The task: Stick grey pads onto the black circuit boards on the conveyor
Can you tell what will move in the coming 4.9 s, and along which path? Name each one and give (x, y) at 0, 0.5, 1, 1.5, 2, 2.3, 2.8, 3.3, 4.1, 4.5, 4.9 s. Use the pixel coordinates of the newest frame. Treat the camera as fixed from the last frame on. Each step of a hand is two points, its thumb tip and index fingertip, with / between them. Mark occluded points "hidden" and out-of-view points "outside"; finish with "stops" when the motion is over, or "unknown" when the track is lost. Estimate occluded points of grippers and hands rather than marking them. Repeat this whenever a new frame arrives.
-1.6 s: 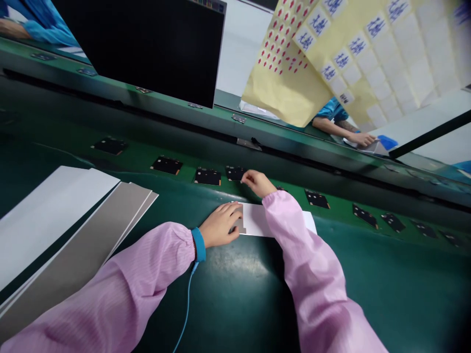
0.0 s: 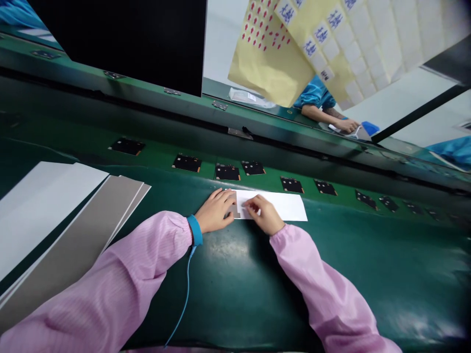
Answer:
small grey pad: (238, 216) (238, 213) (246, 182) (249, 174) (257, 177) hidden hidden hidden hidden hidden hidden
small grey pad: hidden hidden hidden hidden hidden (239, 214) (239, 215) (245, 199) (254, 174) (259, 176) hidden
left hand: (232, 213)/(237, 205) (233, 214)/(236, 215) stops
right hand: (250, 204)/(245, 203) (241, 212)/(241, 214) (249, 181)/(247, 184) (251, 173)/(250, 175) (265, 183)/(256, 178) (254, 201)/(249, 199) (242, 214)/(242, 215) (249, 197)/(246, 200) (255, 174)/(255, 174) (267, 180)/(258, 177) (247, 197)/(242, 196)

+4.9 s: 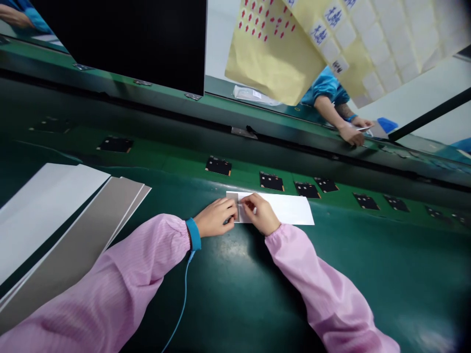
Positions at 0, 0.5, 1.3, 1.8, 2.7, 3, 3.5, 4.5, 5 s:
small grey pad: hidden (238, 191) (241, 171) (246, 170) (267, 172) hidden hidden hidden hidden
small grey pad: hidden hidden hidden hidden hidden (237, 195) (238, 196) (204, 162) (207, 162)
left hand: (232, 218)/(236, 219) (231, 217)/(239, 204) (230, 216)/(237, 206) (229, 216)/(236, 206) (229, 217)/(237, 206) (229, 216)/(237, 206) (230, 216)/(236, 205) (231, 217)/(234, 205) (232, 218)/(233, 207)
right hand: (250, 201)/(243, 199) (241, 195)/(238, 194) (245, 171)/(242, 172) (248, 169)/(247, 170) (270, 183)/(261, 171) (243, 197)/(237, 197) (241, 196)/(238, 196) (206, 160)/(205, 162) (208, 160)/(208, 162)

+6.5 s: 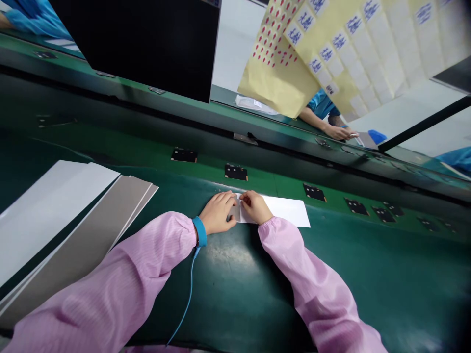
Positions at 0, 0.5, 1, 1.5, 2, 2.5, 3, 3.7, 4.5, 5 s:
small grey pad: (240, 199) (239, 200) (240, 198) (216, 167) (215, 161) (222, 163) (229, 166) hidden hidden hidden
left hand: (232, 216)/(237, 207) (233, 216)/(238, 207) (233, 216)/(237, 207) (233, 217)/(238, 206) (234, 217)/(237, 204) (233, 216)/(237, 206) (233, 217)/(237, 207) (234, 214)/(239, 207) (237, 212)/(241, 194) (234, 213)/(241, 196)
right hand: (245, 202)/(241, 200) (242, 200)/(240, 201) (243, 199)/(242, 201) (218, 166)/(218, 167) (217, 161)/(215, 162) (224, 163)/(223, 164) (237, 172)/(229, 164) (239, 213)/(231, 200) (237, 210)/(242, 193) (237, 209)/(242, 194)

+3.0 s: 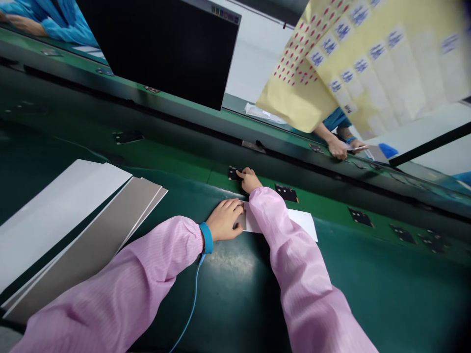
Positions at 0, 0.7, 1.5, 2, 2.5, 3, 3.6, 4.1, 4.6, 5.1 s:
left hand: (239, 225)/(244, 215) (241, 222)/(246, 215) (243, 220)/(248, 202) (240, 221)/(248, 204) (243, 223)/(255, 207) (240, 222)/(244, 204) (243, 223)/(245, 205) (244, 224)/(247, 205) stops
right hand: (244, 179)/(236, 171) (245, 221)/(239, 207) (244, 218)/(249, 200) stops

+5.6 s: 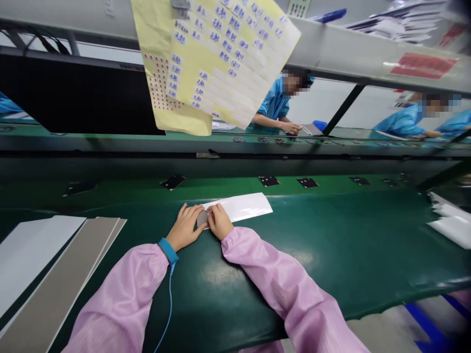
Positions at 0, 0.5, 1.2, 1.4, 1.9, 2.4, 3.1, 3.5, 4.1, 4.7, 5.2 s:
small grey pad: hidden hidden (205, 210) (203, 202) (201, 180) (206, 180) (215, 182) hidden hidden hidden hidden
small grey pad: hidden hidden hidden hidden hidden hidden hidden hidden (205, 214) (204, 213) (174, 183)
right hand: (211, 215)/(205, 211) (210, 212)/(206, 211) (208, 211)/(206, 212) (206, 199)/(204, 201) (201, 178)/(200, 180) (206, 179)/(206, 180) (223, 183)/(215, 182) (213, 200)/(207, 197) (210, 214)/(206, 215) (209, 211)/(207, 213) (177, 182)/(176, 184)

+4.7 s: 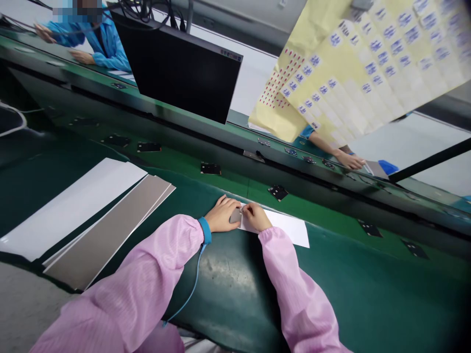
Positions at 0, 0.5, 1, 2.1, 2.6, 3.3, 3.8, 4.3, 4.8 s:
small grey pad: (241, 210) (220, 171) (222, 172) hidden hidden hidden hidden hidden hidden
small grey pad: hidden hidden hidden hidden (241, 212) (240, 211) (206, 170) (205, 168) (211, 169)
right hand: (246, 210)/(244, 211) (224, 170)/(222, 172) (224, 170)/(223, 172) (250, 194)/(244, 191) (245, 215)/(242, 215) (242, 210)/(243, 212) (208, 170)/(207, 171) (206, 166)/(206, 168) (213, 169)/(210, 168)

